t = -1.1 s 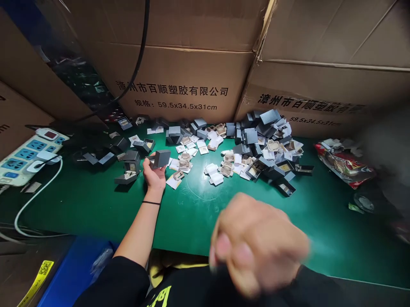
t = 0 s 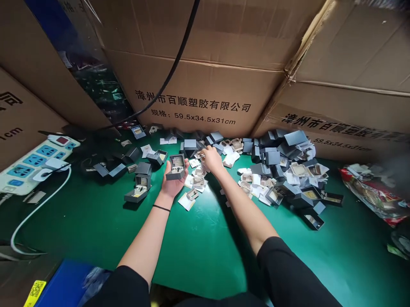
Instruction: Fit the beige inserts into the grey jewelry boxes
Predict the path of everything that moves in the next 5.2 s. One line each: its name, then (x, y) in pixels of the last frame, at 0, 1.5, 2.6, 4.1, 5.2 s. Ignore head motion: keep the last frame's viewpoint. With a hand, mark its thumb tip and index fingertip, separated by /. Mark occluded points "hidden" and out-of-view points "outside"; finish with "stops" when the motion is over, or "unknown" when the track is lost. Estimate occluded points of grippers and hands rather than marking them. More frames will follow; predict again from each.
grey hinged jewelry box: (176, 167) (201, 180) (204, 185) (203, 183) (200, 181)
pale beige ring cushion insert: (201, 155) (217, 168) (203, 187) hidden hidden
left hand: (169, 160)/(183, 158) (192, 170)/(202, 169) (195, 172)/(203, 176) (193, 173)/(201, 176) (192, 173)/(199, 173)
right hand: (204, 157)/(201, 155) (217, 173)/(217, 174) (204, 188)/(210, 191) (206, 187)/(205, 192) (199, 188)/(201, 188)

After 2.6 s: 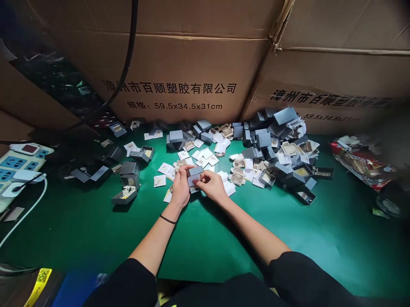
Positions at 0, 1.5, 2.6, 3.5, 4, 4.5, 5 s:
grey hinged jewelry box: (194, 178) (194, 176) (191, 175) (185, 175) (193, 175) (195, 174) (198, 177)
pale beige ring cushion insert: (193, 180) hidden hidden (185, 177) (192, 177) (195, 177) (198, 179)
pale beige square insert: hidden hidden hidden (199, 155) (201, 160) (194, 167) (197, 168)
left hand: (183, 166)/(192, 169) (182, 167)/(191, 169) (181, 167)/(188, 167) (173, 166)/(187, 166) (186, 169)/(194, 165) (188, 169)/(193, 166) (193, 171)/(194, 169)
right hand: (195, 181)/(202, 183) (197, 180)/(197, 184) (190, 182)/(192, 181) (201, 159)/(198, 154) (205, 162)/(203, 156) (200, 167)/(193, 168) (201, 166)/(195, 167)

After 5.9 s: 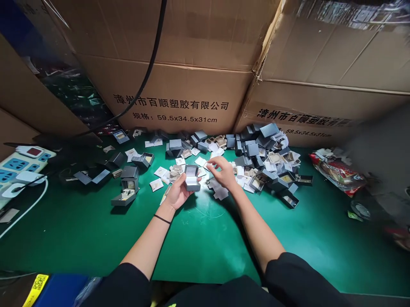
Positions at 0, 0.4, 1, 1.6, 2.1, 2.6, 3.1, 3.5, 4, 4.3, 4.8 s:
grey hinged jewelry box: (192, 178) (171, 175) (165, 169) (187, 181) (174, 172) (188, 178) (195, 183) (192, 183) stops
pale beige ring cushion insert: (192, 181) (171, 178) (165, 171) (187, 184) (175, 173) (187, 180) (194, 186) (191, 185) stops
pale beige lid liner insert: hidden hidden (187, 171) (201, 182) (202, 195) (202, 172) (208, 175) (206, 173) (203, 175) stops
left hand: (187, 173)/(193, 170) (165, 169)/(176, 163) (157, 166)/(171, 160) (182, 172)/(193, 171) (167, 165)/(177, 164) (182, 170)/(191, 168) (191, 176)/(198, 176) (189, 174)/(197, 174) (187, 174)/(196, 173) (185, 172)/(193, 171) (185, 174)/(191, 172)
right hand: (208, 165)/(206, 166) (185, 173)/(185, 171) (186, 167)/(188, 169) (206, 172)/(203, 174) (199, 182)/(202, 191) (206, 175)/(207, 168) (204, 179)/(205, 168) (206, 179)/(206, 165) (206, 181)/(203, 170) (204, 183)/(198, 170) (202, 178)/(200, 173)

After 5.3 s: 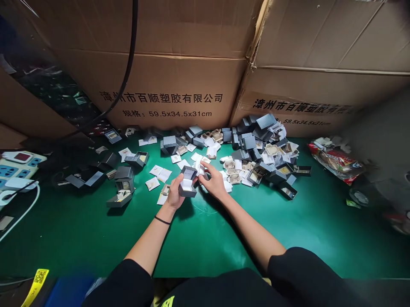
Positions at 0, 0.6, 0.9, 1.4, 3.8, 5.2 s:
pale beige lid liner insert: (201, 171) (200, 171) (199, 170) (205, 164) (192, 177) (205, 174)
left hand: (183, 173)/(191, 171) (183, 173)/(190, 170) (183, 173)/(191, 171) (193, 181)/(189, 168) unknown
right hand: (201, 176)/(199, 163) (199, 175)/(198, 167) (201, 177)/(198, 165) (204, 170)/(207, 160) (196, 177)/(192, 177) (204, 178)/(205, 170)

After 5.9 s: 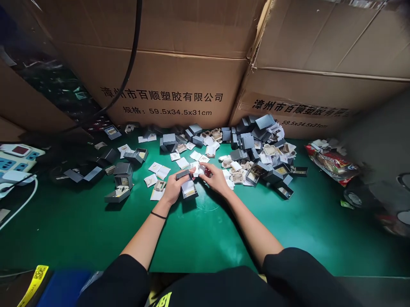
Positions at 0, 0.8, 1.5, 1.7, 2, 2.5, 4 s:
left hand: (190, 175)/(194, 173) (193, 178)/(195, 174) (184, 172)/(185, 166) (190, 174)/(186, 167) (191, 187)/(190, 171) (188, 181)/(188, 166) (182, 168)/(193, 171)

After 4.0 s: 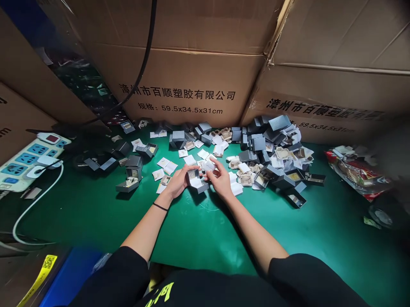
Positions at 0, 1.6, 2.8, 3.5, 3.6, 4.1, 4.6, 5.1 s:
pale beige lid liner insert: (208, 166) (197, 177) (205, 167) (202, 171) (202, 171) (203, 172) (200, 168) (196, 173)
left hand: (188, 165)/(199, 168) (196, 172)/(203, 171) (193, 174)/(201, 170) (195, 175)/(202, 172) (195, 175)/(202, 172) (196, 176)/(202, 173) (188, 172)/(194, 166) (190, 178)/(195, 167)
right hand: (207, 170)/(209, 161) (201, 175)/(200, 176) (210, 172)/(207, 163) (205, 177)/(201, 165) (204, 177)/(201, 165) (205, 178)/(202, 167) (200, 176)/(201, 166) (197, 179)/(198, 170)

